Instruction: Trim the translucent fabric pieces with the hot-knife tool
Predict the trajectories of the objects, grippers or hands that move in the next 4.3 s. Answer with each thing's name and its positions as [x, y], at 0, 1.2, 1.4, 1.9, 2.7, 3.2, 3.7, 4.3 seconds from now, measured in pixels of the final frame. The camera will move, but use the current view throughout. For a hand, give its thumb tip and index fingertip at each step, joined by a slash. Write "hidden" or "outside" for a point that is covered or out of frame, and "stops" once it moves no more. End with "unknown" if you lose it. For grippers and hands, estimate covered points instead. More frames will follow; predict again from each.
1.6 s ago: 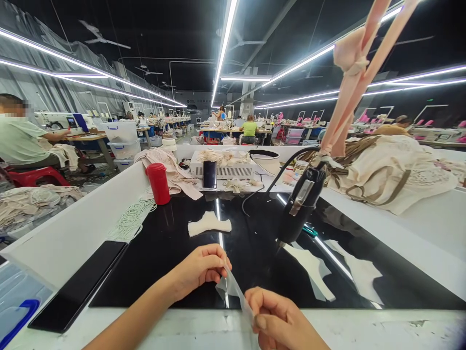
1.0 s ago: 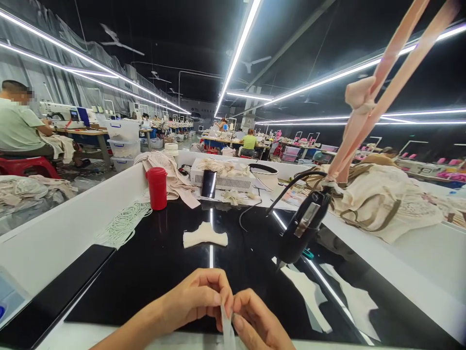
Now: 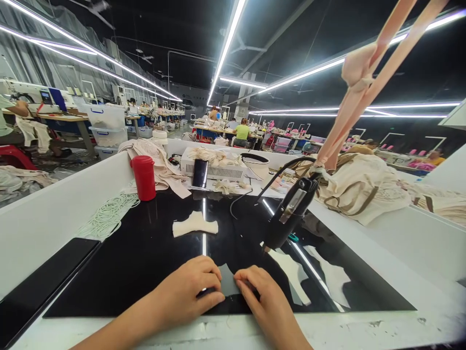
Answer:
translucent fabric piece: [333, 276] [333, 276] [333, 276] [335, 275] [343, 254] [333, 253] [228, 289] [224, 297]
left hand: [222, 298]/[221, 303] [211, 294]/[223, 281] [204, 288]/[215, 276] [202, 286]/[214, 277] [203, 286]/[213, 277] [217, 283]/[229, 281] [231, 302]/[225, 297] [232, 292]/[219, 301]
right hand: [240, 281]/[234, 288] [334, 277]/[325, 277] [342, 280]/[334, 280] [335, 285]/[332, 294] [361, 242]/[355, 245] [351, 246]/[336, 259] [235, 269]/[229, 291] [253, 276]/[224, 287]

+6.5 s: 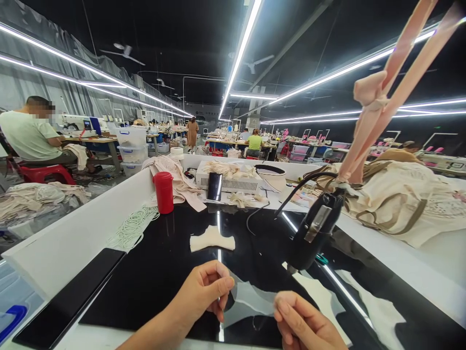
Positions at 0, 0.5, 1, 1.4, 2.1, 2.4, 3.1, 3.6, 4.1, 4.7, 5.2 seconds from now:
translucent fabric piece: [253, 297] [253, 295] [249, 294] [247, 296] [252, 321] [255, 319] [256, 322] [253, 308] [250, 297] [246, 302] [246, 303]
left hand: [239, 276]/[225, 287] [237, 273]/[223, 288] [235, 272]/[221, 287] [231, 265]/[216, 283] [242, 294]/[236, 308] [241, 315]/[238, 323] [242, 295]/[243, 314] [255, 300]/[243, 310] [244, 291]/[238, 291] [237, 298]/[235, 308] [236, 299]/[234, 309]

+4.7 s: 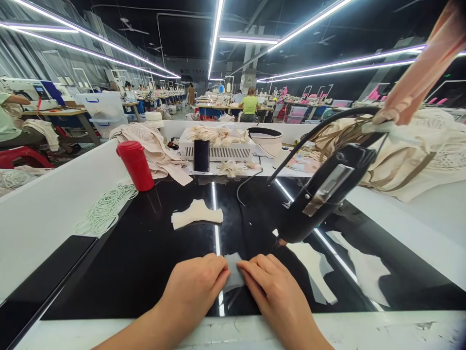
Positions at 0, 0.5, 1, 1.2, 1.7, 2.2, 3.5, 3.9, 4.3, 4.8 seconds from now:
translucent fabric piece: [233, 271] [233, 272] [233, 266] [233, 262] [235, 266] [234, 260] [251, 287] stops
left hand: [224, 269]/[222, 277] [223, 270]/[221, 279] [236, 279]/[238, 280] [243, 287]/[242, 277] [242, 285]/[238, 271] [247, 291]/[242, 273] [261, 333]/[245, 287] [260, 322]/[248, 285] [255, 318]/[248, 287] [260, 314]/[245, 291]

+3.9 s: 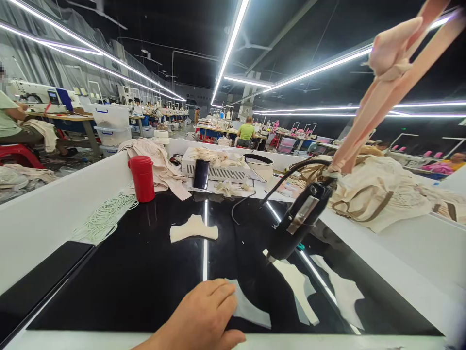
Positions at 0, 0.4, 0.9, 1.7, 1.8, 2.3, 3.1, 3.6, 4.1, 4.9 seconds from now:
black hot-knife tool: [299, 220] [299, 220] [299, 220] [287, 218] [284, 218] [277, 225] [279, 227] [278, 227] [275, 227] [281, 226]

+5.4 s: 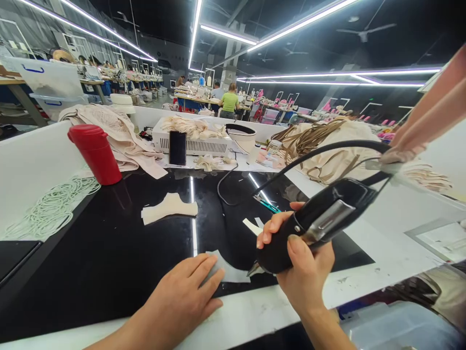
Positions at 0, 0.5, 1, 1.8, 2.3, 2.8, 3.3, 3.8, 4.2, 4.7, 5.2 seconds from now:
black hot-knife tool: [313, 225] [309, 225] [306, 226] [301, 223] [299, 224] [311, 233] [302, 225] [287, 215] [271, 216] [262, 214] [241, 209]
left hand: [225, 301]/[222, 273] [223, 300]/[222, 271] [223, 299]/[222, 272] [243, 300]/[240, 273] [243, 302]/[241, 275] [242, 302]/[241, 276] [241, 297]/[239, 272] [236, 305]/[242, 272] [182, 274]/[194, 253] [184, 277]/[191, 257] [187, 269]/[189, 266]
right hand: [288, 231]/[294, 207] [279, 226]/[289, 211] [272, 230]/[285, 223] [270, 226]/[280, 222] [271, 223]/[279, 222] [280, 236]/[290, 228] [278, 226]/[283, 221] [261, 216]/[270, 208] [239, 219]/[254, 206] [232, 220]/[250, 198] [211, 217]/[228, 207]

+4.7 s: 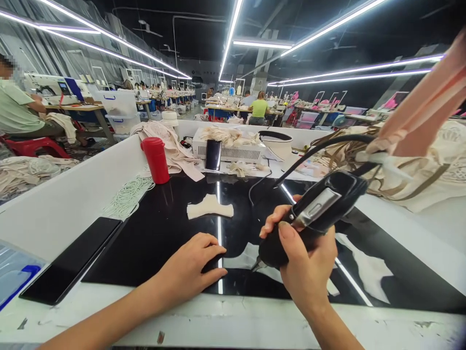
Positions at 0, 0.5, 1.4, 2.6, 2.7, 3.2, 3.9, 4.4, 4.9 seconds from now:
black hot-knife tool: [312, 218] [288, 211] [365, 231] [373, 240] [366, 235] [277, 204] [283, 206] [275, 212] [300, 225]
left hand: [222, 271]/[229, 254] [224, 265]/[227, 262] [228, 276]/[233, 267] [228, 278]/[231, 261] [228, 279]/[231, 260] [232, 284]/[232, 263] [219, 260]/[222, 266] [219, 259]/[226, 262] [219, 267]/[230, 267]
right hand: [278, 220]/[296, 202] [257, 216]/[273, 209] [317, 230]/[341, 213] [323, 235]/[350, 222] [320, 230]/[345, 215] [249, 208]/[266, 193] [254, 209]/[269, 194] [248, 213]/[263, 198] [274, 221]/[286, 208]

